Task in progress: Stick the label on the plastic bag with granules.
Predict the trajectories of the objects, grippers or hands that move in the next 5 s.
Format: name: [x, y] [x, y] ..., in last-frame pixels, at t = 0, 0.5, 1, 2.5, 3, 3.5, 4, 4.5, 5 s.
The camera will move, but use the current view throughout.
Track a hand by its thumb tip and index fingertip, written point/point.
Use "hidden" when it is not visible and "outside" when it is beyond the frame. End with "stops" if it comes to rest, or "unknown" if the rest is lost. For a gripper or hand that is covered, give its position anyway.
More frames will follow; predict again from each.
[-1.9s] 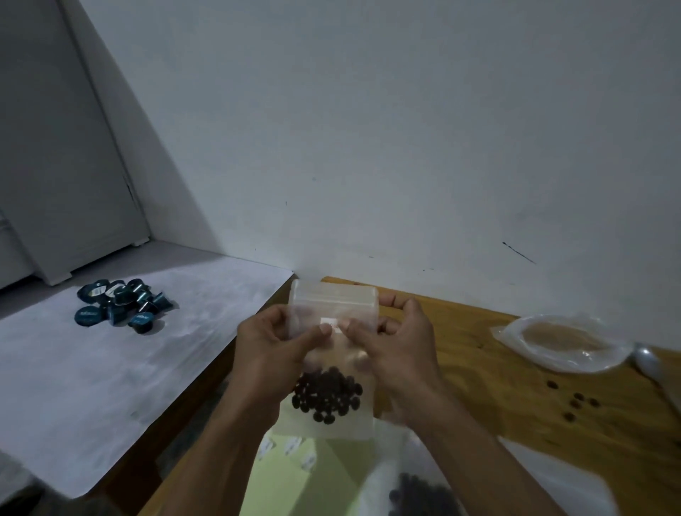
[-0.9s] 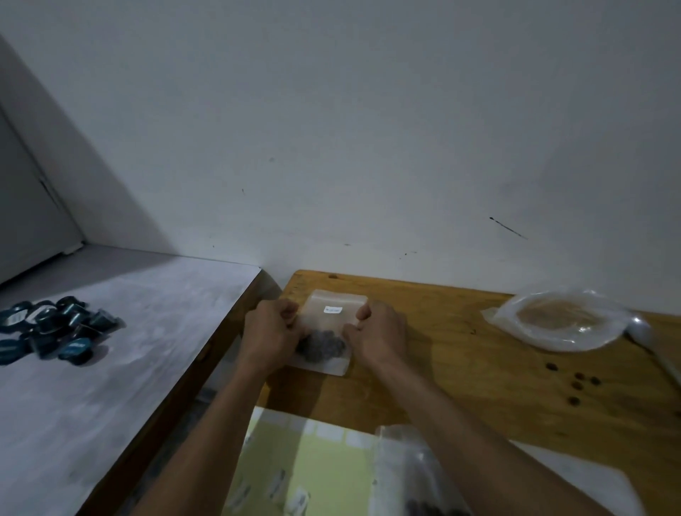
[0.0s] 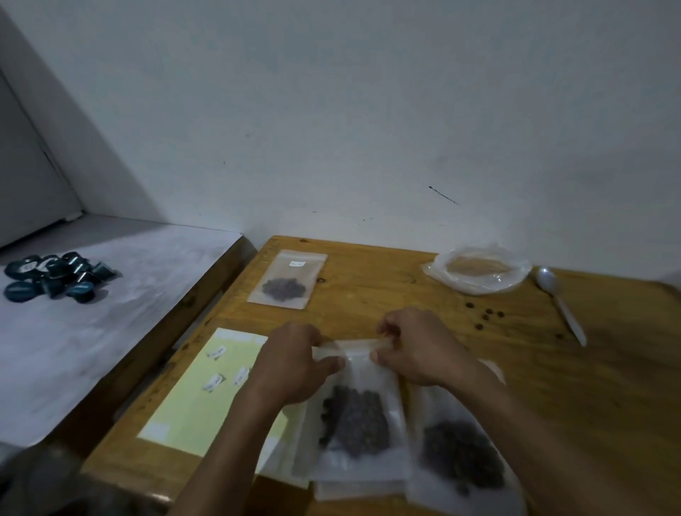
zip pouch of dark granules: [353, 413] [348, 392] [227, 338] [198, 354] [223, 344] [242, 336] [336, 288] [350, 289] [348, 281]
zip pouch of dark granules: [359, 490] [359, 490] [359, 490] [359, 490] [359, 490] [359, 490] [359, 490] [359, 490] [348, 391]
small white label: [240, 376] hidden hidden [210, 322] [218, 307] [232, 300] [339, 259] [352, 269] [352, 271]
left hand: [346, 353]/[326, 335] [327, 327]/[314, 331] [189, 292]/[213, 290] [152, 311]/[178, 317] [214, 309]/[221, 299] [232, 300]/[227, 285] [332, 274]/[307, 240] [345, 270]/[330, 247] [342, 330]/[329, 301]
right hand: [368, 350]/[373, 325] [364, 318]/[367, 295] [242, 267]/[254, 259] [219, 306]/[228, 324] [230, 296]/[234, 304] [233, 291]/[268, 263] [349, 263]/[370, 250] [362, 266]/[382, 254] [348, 346]/[361, 318]

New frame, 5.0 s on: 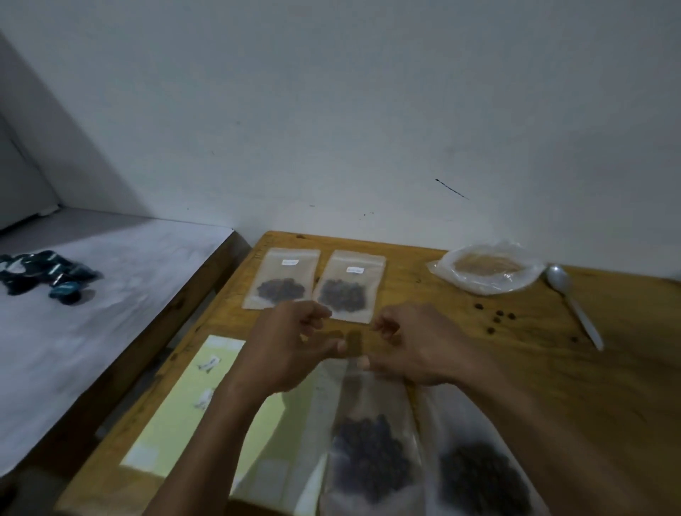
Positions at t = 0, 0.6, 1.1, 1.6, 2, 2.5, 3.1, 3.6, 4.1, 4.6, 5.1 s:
zip pouch of dark granules: [371, 442] [337, 406] [156, 368] [133, 391] [145, 385] [220, 359] [264, 332] [282, 267] [287, 276] stops
zip pouch of dark granules: [477, 463] [477, 463] [477, 463] [477, 463] [477, 463] [477, 463] [477, 463] [477, 463] [477, 463] [477, 463] [528, 492]
small white label: hidden hidden hidden hidden [230, 357] [214, 318] [260, 291] [285, 242] [293, 259] stops
left hand: [347, 339]/[331, 306] [312, 351]/[318, 351] [74, 333]/[114, 320] [55, 346]/[85, 341] [74, 341]/[108, 344] [183, 313]/[212, 319] [256, 297]/[248, 286] [278, 263]/[257, 240] [281, 266]/[272, 247] [308, 257]/[293, 239] [452, 387]/[430, 391]
right hand: [354, 357]/[367, 324] [341, 352]/[345, 333] [175, 292]/[188, 280] [233, 381]/[251, 387] [227, 350]/[237, 367] [211, 311]/[220, 322] [261, 288]/[292, 261] [291, 253]/[316, 232] [294, 263]/[312, 254] [346, 266]/[354, 263] [496, 394]/[503, 365]

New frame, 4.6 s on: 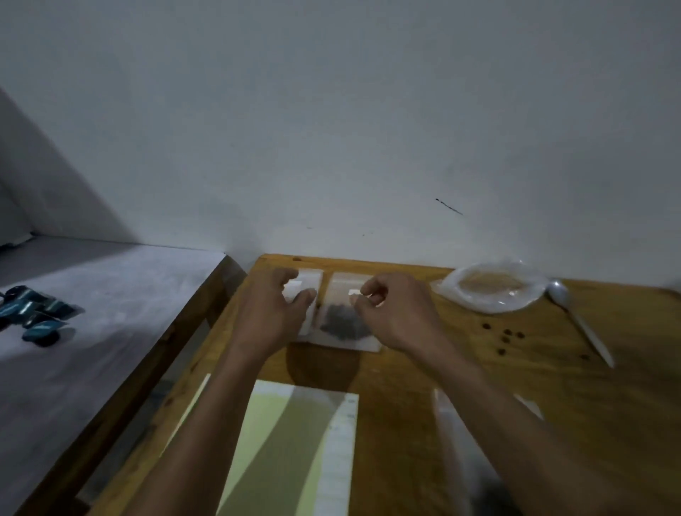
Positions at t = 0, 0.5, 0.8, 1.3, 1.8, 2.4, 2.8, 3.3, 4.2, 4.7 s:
zip pouch of dark granules: [473, 463] [510, 497] [513, 490] [268, 407] [73, 445] [146, 422] [197, 415] [216, 402] [353, 297] [356, 310]
small white label: hidden [231, 474] [231, 474] [216, 455] [205, 440] [151, 396] [197, 375] [219, 361] [355, 274] [357, 288]
left hand: [313, 285]/[294, 266] [476, 421]/[452, 425] [465, 411]/[456, 414] [244, 396]/[262, 377] [10, 425]/[70, 438] [108, 393]/[156, 392] [181, 374]/[216, 371] [213, 352]/[224, 394] [352, 291]/[328, 259] [356, 289]/[333, 265]
right hand: [353, 294]/[360, 289] [521, 425]/[524, 391] [521, 406]/[539, 371] [327, 338]/[316, 332] [206, 434]/[230, 425] [169, 373]/[181, 385] [206, 361]/[215, 370] [226, 347]/[245, 346] [364, 283]/[387, 267] [372, 289]/[388, 281]

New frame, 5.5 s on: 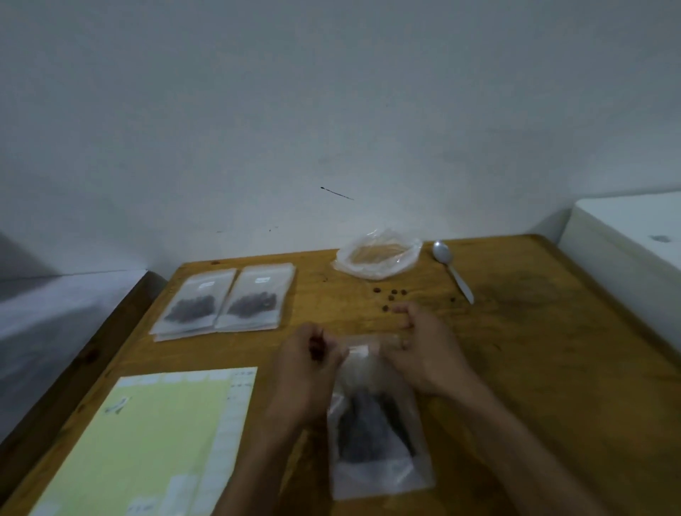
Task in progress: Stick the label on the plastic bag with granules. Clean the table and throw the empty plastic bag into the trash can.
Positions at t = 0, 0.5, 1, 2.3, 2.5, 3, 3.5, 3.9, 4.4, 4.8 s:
zip pouch of dark granules: [375, 418] [214, 365] outside [71, 402] [107, 383] [213, 293] [230, 297] [229, 298] [222, 297] [222, 297]
small white label: [117, 404] [118, 404] [118, 403] [57, 365] [98, 345] [213, 264] [232, 277] stops
left hand: [343, 344]/[338, 342] [163, 343]/[192, 335] outside [52, 368]/[56, 367] [88, 345]/[92, 341] [201, 273]/[176, 263] [222, 281]/[204, 269] [223, 279]/[209, 270] [308, 289]/[297, 274] [357, 301]/[348, 292]
right hand: [376, 344]/[384, 307] [197, 316]/[199, 307] [118, 391]/[139, 394] [49, 354]/[62, 360] [86, 338]/[129, 298] [225, 277]/[239, 247] [237, 285]/[248, 273] [236, 282]/[245, 269] [344, 293]/[344, 287] [453, 292]/[454, 289]

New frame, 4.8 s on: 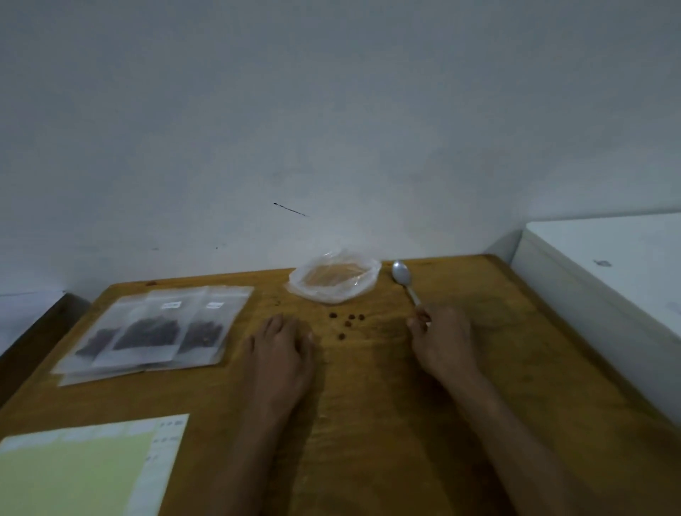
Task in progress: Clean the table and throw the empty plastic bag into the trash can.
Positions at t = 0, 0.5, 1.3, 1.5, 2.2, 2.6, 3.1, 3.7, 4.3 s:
loose dark granules: [348, 321] [348, 321] [346, 322] [347, 322] [354, 321] [370, 321] [349, 320] [338, 318] [345, 329]
right hand: [411, 318]/[413, 314] [403, 324]/[403, 328] [369, 299]/[366, 310] [369, 303]/[362, 305] [346, 309]/[346, 316] [366, 306]/[361, 306] [340, 315]/[348, 328] [328, 308]/[330, 314] [336, 318]/[337, 325]

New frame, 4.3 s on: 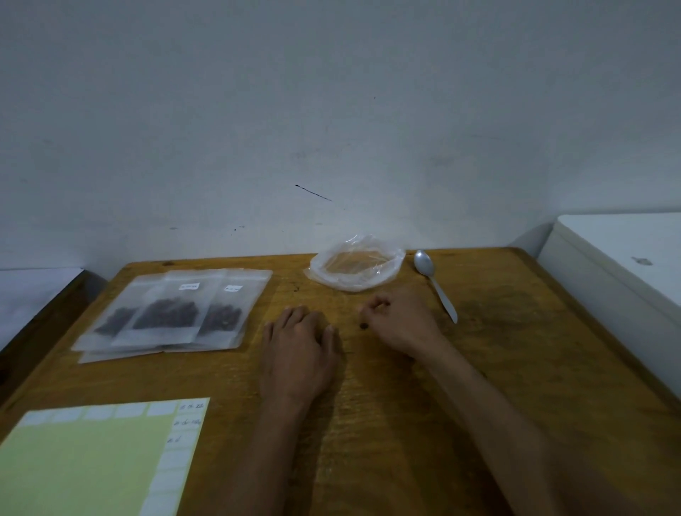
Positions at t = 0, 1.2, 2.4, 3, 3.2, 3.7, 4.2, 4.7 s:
empty clear plastic bag: [356, 264] [356, 264] [356, 264] [356, 264] [356, 264] [354, 263] [417, 271] outside
left hand: [332, 324]/[323, 313] [635, 426]/[609, 380] outside outside [525, 416]/[543, 397] [326, 255]/[301, 249] [382, 248]/[373, 252] outside
right hand: [359, 307]/[360, 314] outside outside outside [539, 379]/[541, 367] [385, 249]/[404, 239] [478, 262]/[481, 265] outside

